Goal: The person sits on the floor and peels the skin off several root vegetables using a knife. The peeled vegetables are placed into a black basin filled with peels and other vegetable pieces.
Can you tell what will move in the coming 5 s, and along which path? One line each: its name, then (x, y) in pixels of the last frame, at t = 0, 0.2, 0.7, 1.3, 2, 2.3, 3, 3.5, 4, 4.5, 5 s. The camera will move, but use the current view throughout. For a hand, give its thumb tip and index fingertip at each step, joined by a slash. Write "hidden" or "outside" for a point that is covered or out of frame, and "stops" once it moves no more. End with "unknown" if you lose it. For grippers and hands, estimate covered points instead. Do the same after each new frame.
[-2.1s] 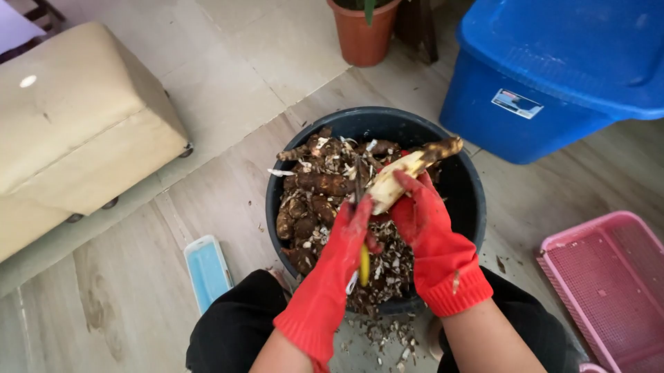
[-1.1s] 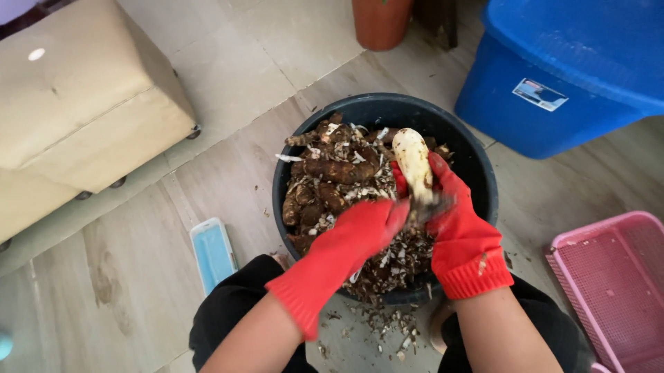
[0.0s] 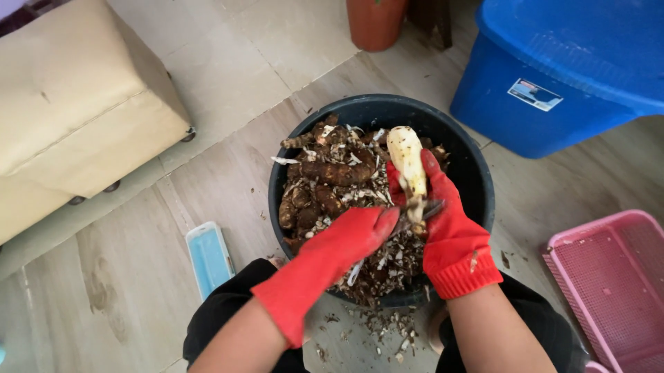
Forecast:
yellow-handled peeling knife: (405, 219) (390, 182) (388, 186) (391, 173) (406, 203) (390, 181) (401, 182) (397, 172) (399, 180) (394, 188) (394, 187)
pale tapered peeled root: (411, 174) (408, 176) (411, 177) (406, 181) (414, 177) (410, 176) (411, 182) (410, 185) (410, 185) (411, 188) (404, 187)
left hand: (400, 224)/(389, 238) (389, 191)/(375, 194) (376, 187)/(374, 210) (390, 173)/(379, 178) (398, 213)/(393, 208) (380, 177)/(375, 202) (397, 192)/(387, 190) (393, 170)/(386, 177) (392, 177)/(385, 195) (393, 196)/(380, 198) (392, 187)/(382, 197)
right hand: (424, 153)/(405, 157) (422, 160)/(407, 164) (422, 156)/(405, 159) (417, 154)/(404, 156) (436, 148)/(402, 145) (427, 149)/(402, 149) (439, 150)/(411, 151) (424, 149)/(400, 150) (435, 151)/(404, 153) stops

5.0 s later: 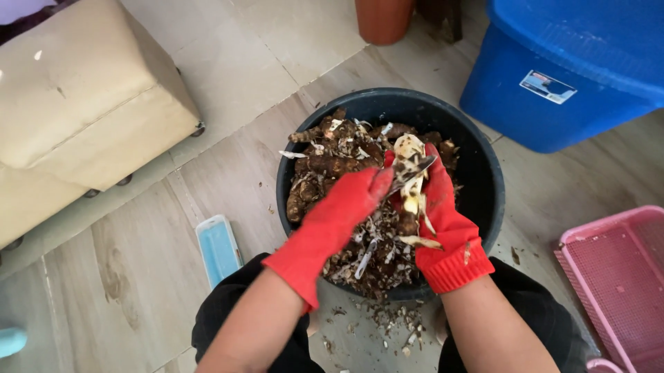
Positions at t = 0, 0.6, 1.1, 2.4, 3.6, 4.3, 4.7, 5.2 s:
yellow-handled peeling knife: (400, 179) (412, 196) (409, 197) (404, 172) (414, 215) (386, 192) (386, 230) (348, 169)
pale tapered peeled root: (411, 180) (419, 176) (418, 169) (413, 176) (415, 174) (415, 171) (415, 173) (386, 165)
left hand: (399, 178)/(389, 190) (402, 204)/(395, 205) (402, 212)/(395, 210) (393, 178)/(384, 172) (402, 213)/(384, 216) (382, 191)/(382, 184) (403, 192)/(366, 170) (352, 146)/(329, 134)
right hand: (442, 142)/(405, 147) (431, 129)/(403, 144) (435, 134)/(404, 142) (434, 135)/(399, 127) (449, 131)/(396, 139) (439, 137)/(405, 138) (442, 152)/(423, 152) (417, 165)/(419, 158)

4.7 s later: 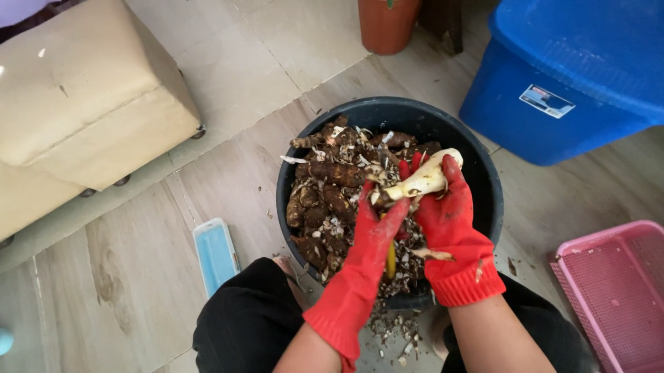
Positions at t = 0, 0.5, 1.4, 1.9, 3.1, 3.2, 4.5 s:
yellow-handled peeling knife: (389, 236) (353, 174) (368, 178) (358, 175) (370, 156) (380, 158) (363, 181)
pale tapered peeled root: (419, 180) (390, 172) (391, 210) (398, 206) (413, 195) (416, 189) (393, 188)
left hand: (408, 198)/(370, 176) (358, 151)/(334, 140) (357, 189)/(365, 152) (346, 198)/(355, 152) (367, 156)/(380, 152) (379, 169)/(391, 159) (375, 181)/(358, 145)
right hand: (446, 160)/(427, 160) (421, 172)/(422, 166) (373, 221)/(387, 180) (386, 234)/(386, 179) (392, 222)/(404, 180) (391, 216)/(409, 172) (380, 217)/(386, 173)

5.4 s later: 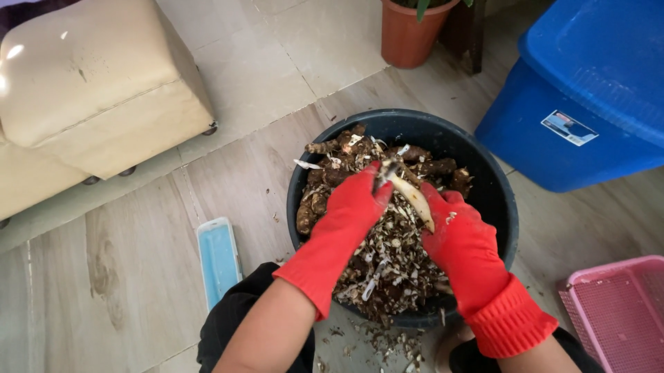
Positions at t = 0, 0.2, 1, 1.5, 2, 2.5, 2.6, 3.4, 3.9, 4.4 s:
yellow-handled peeling knife: (381, 178) (386, 199) (389, 184) (399, 196) (395, 195) (389, 189) (389, 186) (359, 204) (388, 186) (395, 187)
pale tapered peeled root: (416, 201) (422, 212) (443, 229) (441, 216) (443, 216) (446, 228) (446, 231) (418, 233) (433, 233) (443, 233)
left hand: (397, 192)/(380, 173) (428, 222)/(404, 177) (408, 195)/(396, 156) (417, 203)/(400, 152) (417, 214)/(398, 153) (400, 198)/(400, 157) (400, 195)/(399, 169) (389, 158)/(385, 164) (415, 200)/(398, 167) (413, 195)/(406, 155)
right hand: (427, 234)/(423, 188) (412, 227)/(417, 190) (451, 218)/(420, 202) (457, 208)/(421, 205) (466, 210)/(418, 204) (462, 219)/(418, 188) (460, 224)/(418, 188) (416, 237)/(407, 200) (450, 229)/(418, 200) (462, 227)/(416, 209)

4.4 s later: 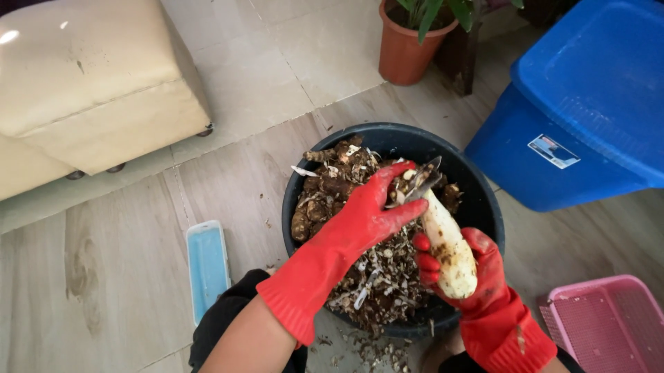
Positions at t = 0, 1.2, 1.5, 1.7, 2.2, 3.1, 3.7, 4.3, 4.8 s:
yellow-handled peeling knife: (406, 195) (378, 205) (388, 200) (386, 196) (426, 239) (427, 244) (423, 205) (409, 198) (381, 178)
pale tapered peeled root: (446, 241) (449, 236) (453, 227) (454, 224) (454, 213) (451, 207) (444, 214) (446, 211) (439, 222)
left hand: (425, 202)/(415, 164) (407, 196)/(407, 172) (416, 193)/(413, 165) (412, 183)/(406, 167) (438, 253)/(433, 216) (435, 256)/(422, 237) (439, 217)/(414, 213) (417, 207)/(403, 194) (392, 174)/(377, 172)
right hand: (465, 236)/(420, 217) (478, 237)/(424, 227) (478, 208)/(431, 221) (479, 207)/(438, 221) (476, 190)/(438, 184) (471, 189)/(433, 201) (458, 196)/(443, 199) (462, 187)/(445, 200) (451, 200)/(429, 202)

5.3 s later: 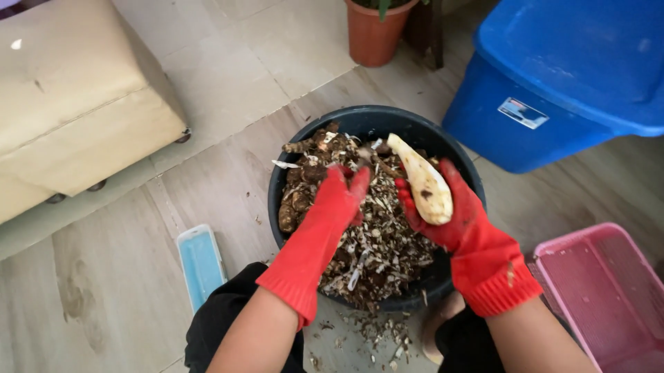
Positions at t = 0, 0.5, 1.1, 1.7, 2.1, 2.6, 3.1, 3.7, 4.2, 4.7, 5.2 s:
yellow-handled peeling knife: (351, 178) (378, 206) (337, 252) (332, 249) (347, 166) (347, 159) (336, 150) (369, 201) (397, 201) (415, 196) (410, 193)
pale tapered peeled root: (424, 180) (423, 186) (556, 262) outside hidden hidden hidden hidden hidden hidden hidden
large curved brown root: (317, 175) (317, 175) (317, 175) (317, 175) (330, 176) (347, 178) (365, 180) (462, 171) (493, 176) (501, 179) (501, 178)
left hand: (372, 173)/(355, 177) (393, 207)/(380, 200) (370, 231)/(364, 231) (345, 213)/(338, 209) (353, 171)/(350, 170) (355, 167)/(347, 146) (344, 159)/(334, 143) (370, 166)/(375, 148) (436, 229)/(413, 147) (448, 237)/(421, 150) (426, 215)/(406, 155)
right hand: (443, 161)/(412, 174) (438, 171)/(418, 181) (572, 261)/(547, 258) outside (496, 189)/(503, 173) (361, 192)/(365, 172) (347, 199)/(367, 175) (510, 133)/(464, 132) (513, 165)/(477, 149) (513, 164)/(486, 147) (507, 165)/(485, 153)

